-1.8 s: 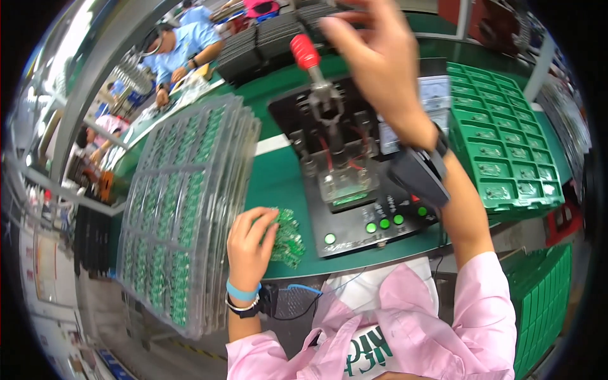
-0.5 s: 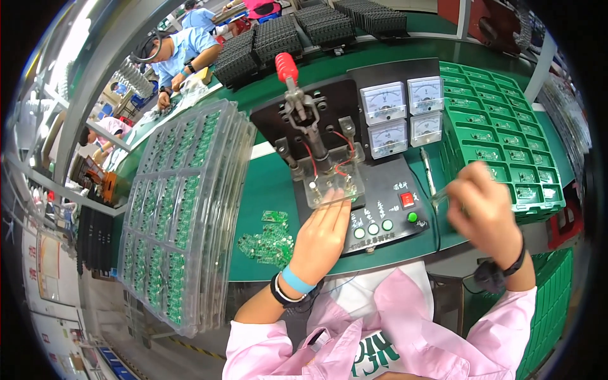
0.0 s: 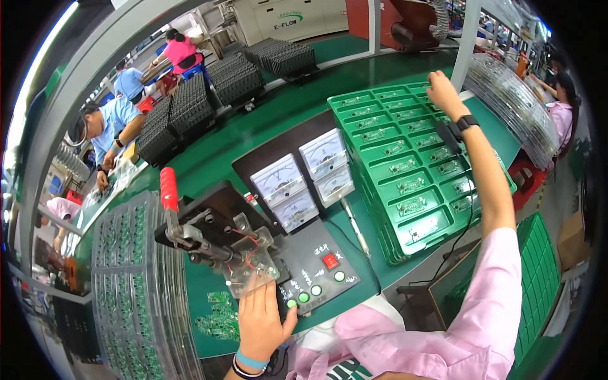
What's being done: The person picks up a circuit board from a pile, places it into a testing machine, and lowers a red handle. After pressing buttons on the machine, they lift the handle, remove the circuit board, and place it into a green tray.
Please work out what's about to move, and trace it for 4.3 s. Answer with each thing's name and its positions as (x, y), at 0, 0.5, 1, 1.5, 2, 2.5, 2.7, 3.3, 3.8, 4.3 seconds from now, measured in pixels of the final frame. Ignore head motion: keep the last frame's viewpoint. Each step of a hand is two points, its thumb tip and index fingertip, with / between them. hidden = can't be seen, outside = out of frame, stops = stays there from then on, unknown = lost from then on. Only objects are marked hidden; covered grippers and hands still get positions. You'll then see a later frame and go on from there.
red clamp handle: (169, 189) (159, 186) (225, 294) (225, 294) (225, 294) (225, 294) (222, 291) (161, 154) (163, 150) (231, 269)
left hand: (291, 305)/(277, 281) (205, 244)/(139, 199) (259, 325)/(253, 311) (259, 309)/(230, 279) (262, 318)/(227, 279) (257, 311)/(227, 276) (256, 308)/(240, 290) (269, 308)/(251, 279) (270, 308)/(249, 279) (242, 314)/(225, 295)
right hand: (430, 89)/(428, 79) (420, 100)/(409, 85) (338, 306)/(317, 299) (324, 311)/(306, 301) (322, 311)/(304, 302) (320, 309)/(301, 298) (259, 289)/(229, 275) (148, 170)/(161, 161) (145, 170)/(161, 161) (267, 320)/(246, 316)

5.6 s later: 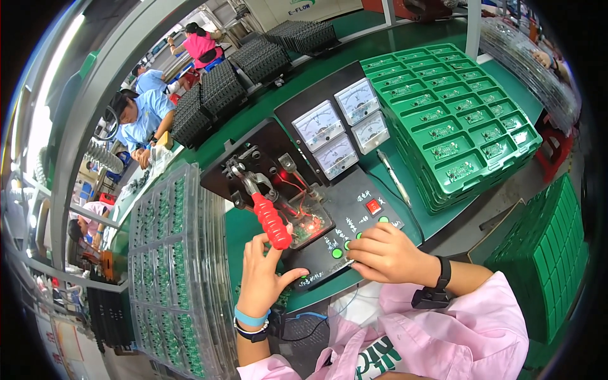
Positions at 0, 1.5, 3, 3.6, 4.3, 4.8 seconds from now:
green plastic tray: (554, 252) (569, 258) (570, 258) (542, 170) (499, 109) (463, 113)
left hand: (304, 278)/(285, 227) (444, 269)/(444, 261) (440, 272)/(440, 264) (441, 274)/(442, 268) stops
right hand: (358, 262)/(344, 249) (531, 252)/(536, 255) (547, 255)/(548, 259) unknown

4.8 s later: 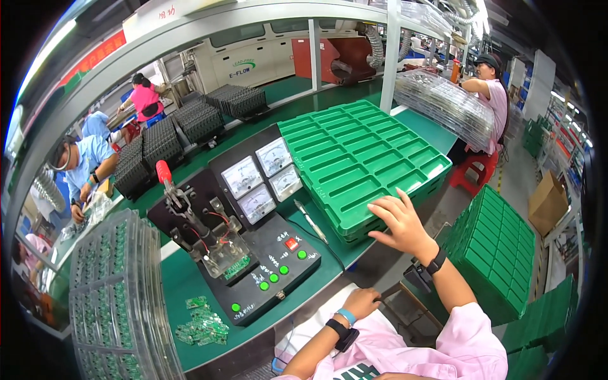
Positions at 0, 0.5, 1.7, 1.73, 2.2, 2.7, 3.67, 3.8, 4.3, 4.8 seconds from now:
green plastic tray: (363, 157) (419, 87) (360, 151) (360, 151) (349, 154) stops
small green circuit board: (237, 268) (237, 268) (237, 268) (237, 268) (237, 268) (246, 263) (363, 199) stops
small green circuit board: hidden hidden hidden hidden hidden (216, 323) (245, 268) (246, 265) (241, 270) (241, 270)
left hand: (379, 304)/(378, 299) (369, 300)/(369, 297) (372, 294)/(374, 293) (372, 294)/(373, 293) (352, 328)/(354, 316) (219, 336)/(219, 327) (259, 290)/(246, 270) (268, 294)/(249, 271) (236, 313)/(219, 295) (234, 310)/(211, 284)
right hand: (377, 226)/(371, 207) (497, 130)/(496, 127) (377, 211)/(387, 203) (379, 209)/(387, 202) (288, 275)/(271, 269) (264, 266)/(248, 259) (320, 226)/(309, 220) (246, 227)/(226, 209) (285, 299)/(260, 262) (297, 303)/(281, 289)

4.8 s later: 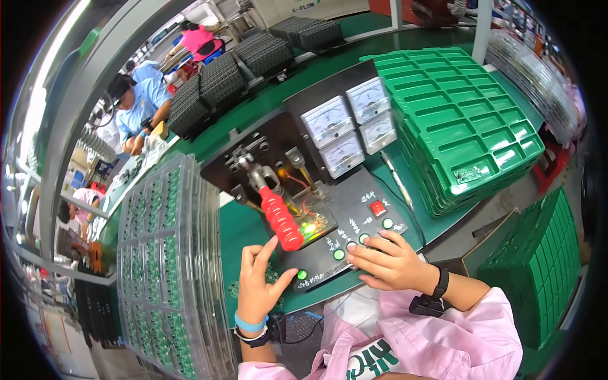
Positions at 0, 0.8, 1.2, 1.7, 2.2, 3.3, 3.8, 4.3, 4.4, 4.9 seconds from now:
red clamp handle: (280, 219) (217, 111) (222, 119) (222, 119) (222, 119) (222, 119) (214, 119) (271, 219) stops
small green circuit board: (310, 229) (310, 229) (313, 231) (314, 229) (473, 137) (469, 152) stops
small green circuit board: hidden hidden (263, 280) (270, 255) (323, 233) (307, 229) stops
left hand: (297, 273)/(275, 242) (284, 283)/(270, 257) (264, 286)/(262, 276) (268, 265)/(264, 258) (317, 239)/(313, 232) (328, 258)/(315, 230) (350, 275)/(336, 240) (286, 270)/(270, 244) (288, 268)/(270, 239) (298, 277)/(282, 225)
right hand: (364, 271)/(352, 256) (208, 81)/(210, 57) (337, 242)/(325, 236) (336, 242)/(324, 229) (479, 143)/(480, 135) (409, 174)/(406, 155) (219, 143)/(212, 107) (360, 258)/(341, 245) (363, 263)/(352, 250) (357, 273)/(348, 257)

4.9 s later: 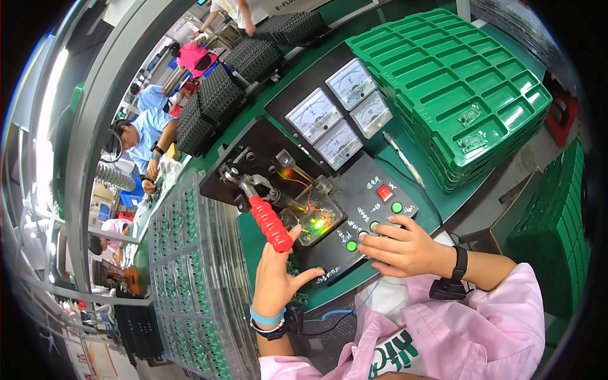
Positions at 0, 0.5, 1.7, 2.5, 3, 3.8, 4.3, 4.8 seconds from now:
red clamp handle: (271, 225) (203, 132) (283, 215) (283, 215) (283, 215) (283, 215) (283, 215) (202, 132)
small green circuit board: (319, 226) (319, 226) (393, 288) hidden hidden (449, 101) stops
left hand: (318, 273)/(293, 225) (299, 270)/(274, 243) (313, 256)/(314, 239) (300, 207)/(248, 177) (328, 263)/(285, 241) (319, 267)/(302, 242) (325, 265)/(295, 223) (322, 267)/(286, 240)
right hand: (376, 261)/(363, 247) (178, 125)/(177, 84) (406, 261)/(393, 264) (450, 218)/(447, 213) (455, 158)/(441, 153) (431, 159)/(417, 130) (386, 259)/(372, 249) (198, 119)/(170, 65)

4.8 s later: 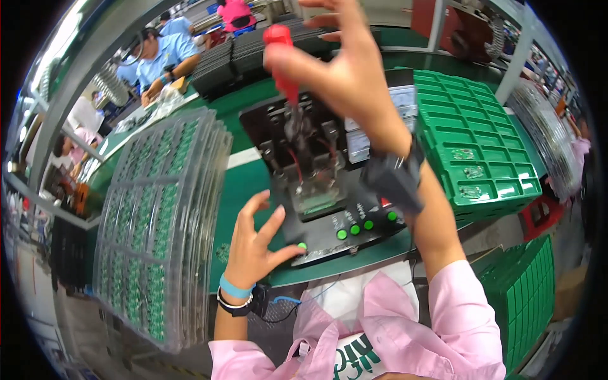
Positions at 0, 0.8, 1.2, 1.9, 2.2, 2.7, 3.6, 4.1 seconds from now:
red clamp handle: (282, 63) (269, 76) (269, 76) (269, 76) (272, 51) (322, 167) (296, 176) (249, 78)
small green circuit board: (320, 206) (318, 207) (403, 209) (448, 156) (461, 138) stops
small green circuit board: hidden (273, 223) (311, 208) (317, 208) stops
left hand: (302, 247)/(284, 207) (268, 239)/(271, 221) (301, 224)/(310, 204) (347, 250)/(318, 205) (333, 259)/(309, 230) (290, 242)/(285, 217) (307, 244)/(294, 201) (300, 245)/(288, 201)
right hand: (284, 51)/outside (337, 213)/(331, 204) (396, 197)/(393, 193) (420, 144)/(414, 121) (281, 92)/(286, 46) (370, 249)/(362, 231) (309, 181)/(306, 109) (242, 87)/(236, 22)

